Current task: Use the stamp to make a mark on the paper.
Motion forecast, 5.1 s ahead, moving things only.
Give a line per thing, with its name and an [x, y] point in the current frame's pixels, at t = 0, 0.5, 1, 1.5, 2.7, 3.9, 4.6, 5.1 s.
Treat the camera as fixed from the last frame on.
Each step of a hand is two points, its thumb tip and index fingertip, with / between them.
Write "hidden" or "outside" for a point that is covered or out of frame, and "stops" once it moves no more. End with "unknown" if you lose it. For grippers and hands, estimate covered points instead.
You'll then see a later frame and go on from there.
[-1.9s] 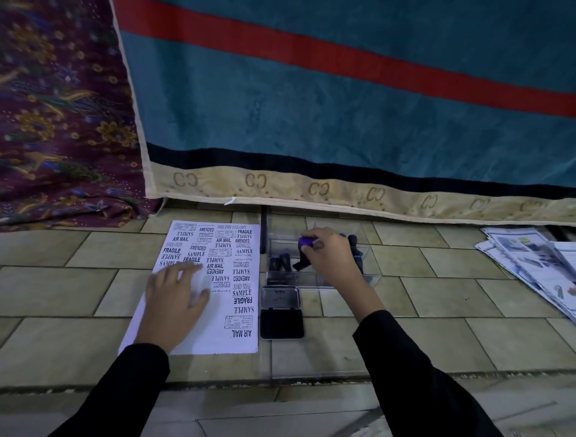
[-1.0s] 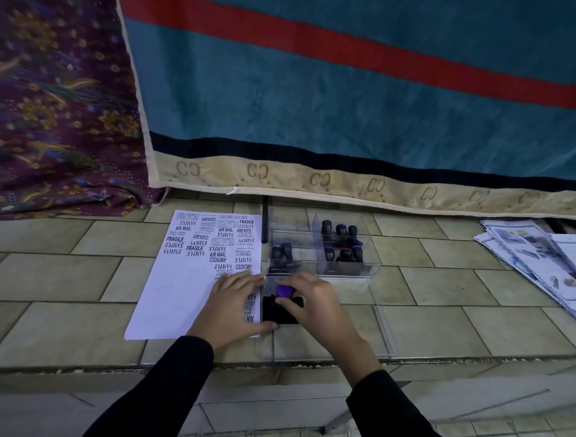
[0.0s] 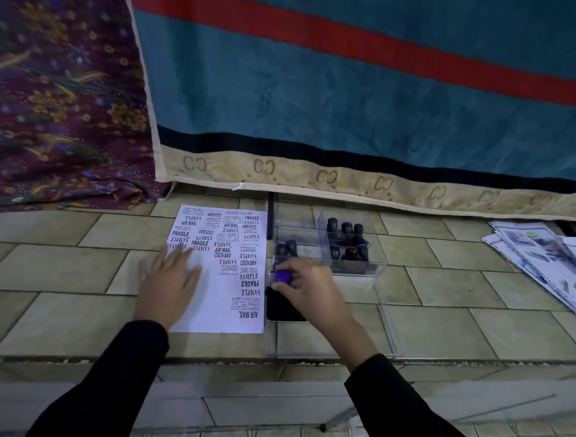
purple-topped stamp: [282, 281] [227, 265] [224, 269] [224, 267] [303, 225] [303, 230] stops
dark blue-topped stamp: [292, 249] [292, 249] [292, 249] [292, 249] [292, 249] [302, 242] [290, 294] [289, 298]
left hand: [198, 266]/[191, 247] [187, 272]/[181, 254] [188, 272]/[181, 255] [188, 272]/[181, 255] [192, 273]/[181, 253] [281, 319]/[266, 265] [282, 320]/[269, 272] [282, 320]/[270, 271]
right hand: [272, 282]/[275, 267] [221, 263]/[222, 249] [219, 268]/[220, 253] [220, 267]/[220, 254] [309, 217]/[306, 219] [299, 242]/[302, 227] [285, 292]/[285, 280] [284, 295]/[286, 286]

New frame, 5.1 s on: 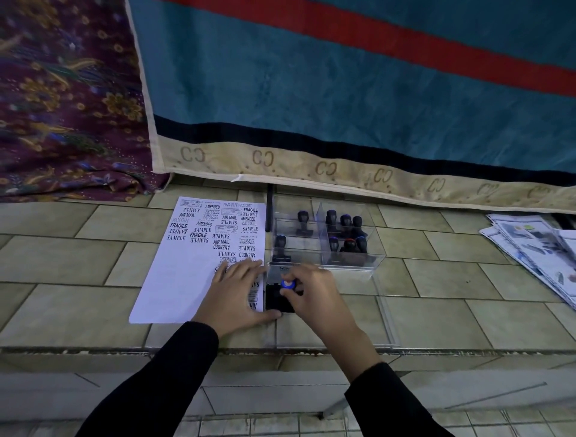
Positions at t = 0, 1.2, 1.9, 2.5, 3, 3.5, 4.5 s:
dark blue-topped stamp: [288, 289] [225, 266] [224, 267] [293, 198] [284, 218] stops
light blue-topped stamp: [280, 249] [280, 249] [280, 249] [280, 249] [280, 249] [280, 249] [289, 279]
left hand: [281, 311]/[268, 263] [183, 263]/[180, 248] [183, 265]/[180, 248] [183, 264]/[181, 249] [183, 267]/[177, 262] [188, 257]/[183, 241] [281, 311]/[268, 261]
right hand: [283, 286]/[285, 278] [222, 261]/[223, 252] [225, 266]/[226, 262] [295, 195]/[298, 187] [288, 208]/[287, 210] [283, 229]/[283, 232] [284, 279]/[287, 270]

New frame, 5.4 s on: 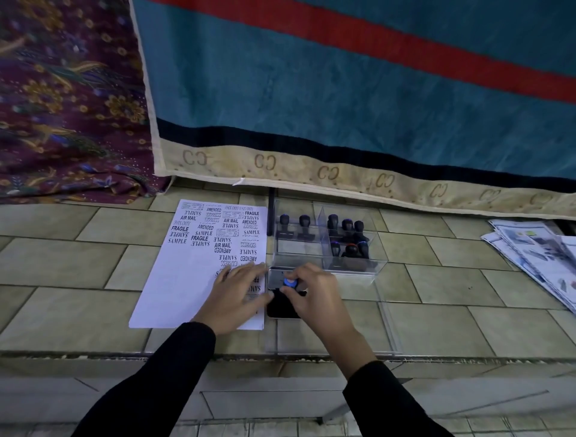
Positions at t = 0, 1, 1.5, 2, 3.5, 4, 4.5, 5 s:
light blue-topped stamp: [289, 287] [224, 276] [223, 280] [229, 271] [294, 222] stops
purple-topped stamp: [337, 251] [337, 251] [337, 251] [337, 251] [337, 251] [340, 242] [345, 239] [297, 283]
left hand: [272, 289]/[270, 264] [172, 269]/[174, 250] [172, 268]/[174, 250] [172, 269]/[173, 252] [174, 266]/[173, 254] [191, 265]/[190, 244] [281, 314]/[268, 262] [284, 319]/[271, 266]
right hand: [283, 286]/[286, 279] [222, 274]/[221, 262] [227, 276]/[228, 276] [230, 270]/[229, 257] [344, 239]/[336, 237] [336, 239]/[335, 236] [341, 236]/[345, 222] [293, 283]/[293, 266]

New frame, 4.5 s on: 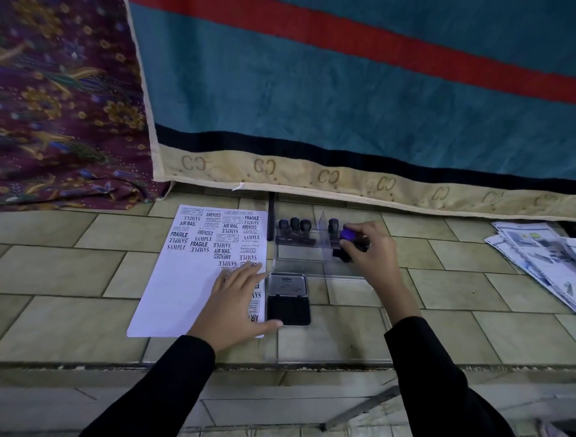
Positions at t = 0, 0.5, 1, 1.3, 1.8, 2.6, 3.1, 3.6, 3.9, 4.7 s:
purple-topped stamp: [346, 244] [297, 290] [292, 302] [292, 304] [228, 288] [214, 294] [214, 297] [301, 232] [293, 240] [286, 256]
left hand: [281, 321]/[267, 268] [284, 326]/[271, 272] [284, 318]/[274, 274] [207, 255]/[216, 242] [179, 268]/[179, 252] stops
right hand: [342, 241]/[346, 226] [294, 290]/[293, 273] [286, 301]/[287, 289] [286, 304]/[289, 290] [224, 285]/[227, 271] [216, 289]/[218, 282] [217, 297]/[218, 287] [303, 226]/[308, 220] [290, 237]/[298, 229] [355, 235]/[355, 234]

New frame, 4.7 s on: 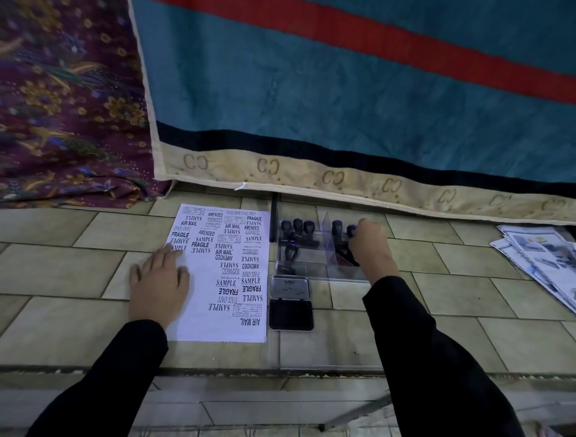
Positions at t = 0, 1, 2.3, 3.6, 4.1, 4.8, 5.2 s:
large red-topped stamp: [347, 253] [346, 235] [296, 306] [292, 307] [218, 311] [218, 317] [218, 315]
left hand: [179, 271]/[179, 253] [195, 276]/[189, 247] [281, 328]/[275, 288] [193, 258]/[199, 246] [178, 272]/[179, 257] stops
right hand: [360, 237]/[359, 237] [345, 232]/[348, 218] [289, 304]/[289, 290] [286, 306]/[284, 290] [214, 303]/[211, 288] [214, 314]/[211, 302] [216, 310]/[212, 300]

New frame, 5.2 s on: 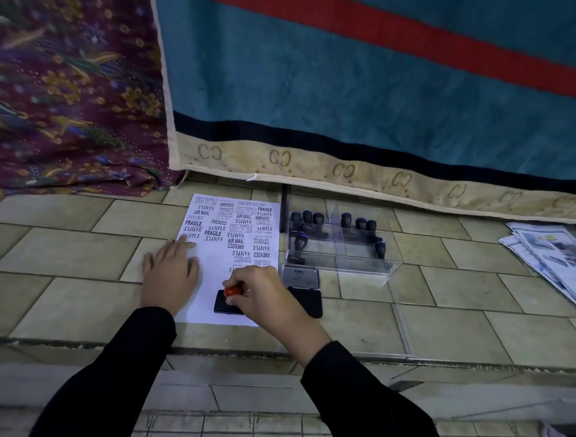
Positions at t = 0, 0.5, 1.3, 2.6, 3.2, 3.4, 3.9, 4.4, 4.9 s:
large red-topped stamp: [232, 298] [233, 293] [324, 242] [322, 253] stops
blue-topped stamp: [380, 251] [380, 251] [380, 251] [368, 248] [359, 227] [325, 252] [306, 290] [304, 290] [304, 296]
left hand: [191, 260]/[193, 246] [191, 260]/[192, 245] [192, 260]/[192, 246] [205, 267]/[198, 250] [250, 275]/[243, 248] [284, 307]/[277, 263] [292, 315]/[287, 271] stops
right hand: [229, 295]/[225, 285] [230, 288]/[225, 276] [326, 233]/[326, 228] [365, 244]/[370, 235] [356, 223]/[359, 213] [315, 252]/[320, 237] [298, 294]/[297, 277] [296, 291]/[297, 280] [297, 298]/[297, 285]

